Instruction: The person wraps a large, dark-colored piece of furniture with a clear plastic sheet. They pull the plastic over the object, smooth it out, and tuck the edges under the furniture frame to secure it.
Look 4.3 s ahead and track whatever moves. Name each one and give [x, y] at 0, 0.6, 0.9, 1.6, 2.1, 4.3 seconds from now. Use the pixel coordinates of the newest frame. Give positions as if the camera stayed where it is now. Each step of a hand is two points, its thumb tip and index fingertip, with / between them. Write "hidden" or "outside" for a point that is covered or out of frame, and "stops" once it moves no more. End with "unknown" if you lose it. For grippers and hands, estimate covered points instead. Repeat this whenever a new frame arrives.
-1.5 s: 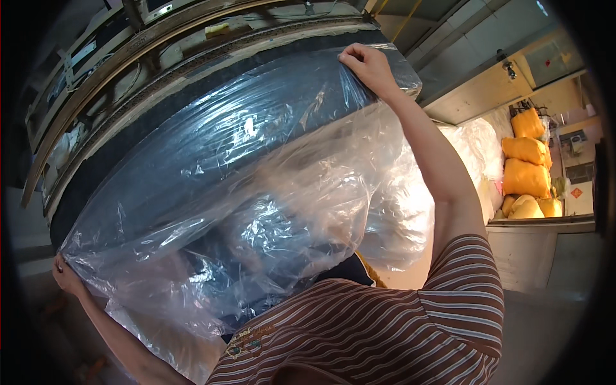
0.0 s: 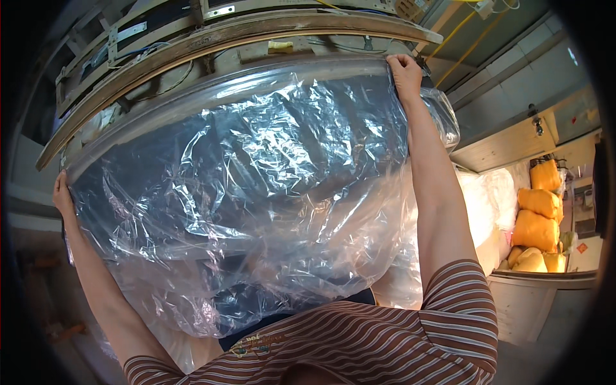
clear plastic sheet: [255, 188] [257, 185] [262, 186] [322, 248] [341, 249] [286, 255]
left hand: [62, 173]/[63, 172] [55, 185]/[58, 185] [67, 172]/[69, 175] [335, 148]/[325, 138] [63, 235]/[67, 236] [71, 184]/[70, 182]
right hand: [388, 57]/[391, 59] [400, 54]/[407, 62] [394, 64]/[405, 70] [401, 183]/[412, 176] [496, 190]/[497, 189] [533, 180]/[519, 154]

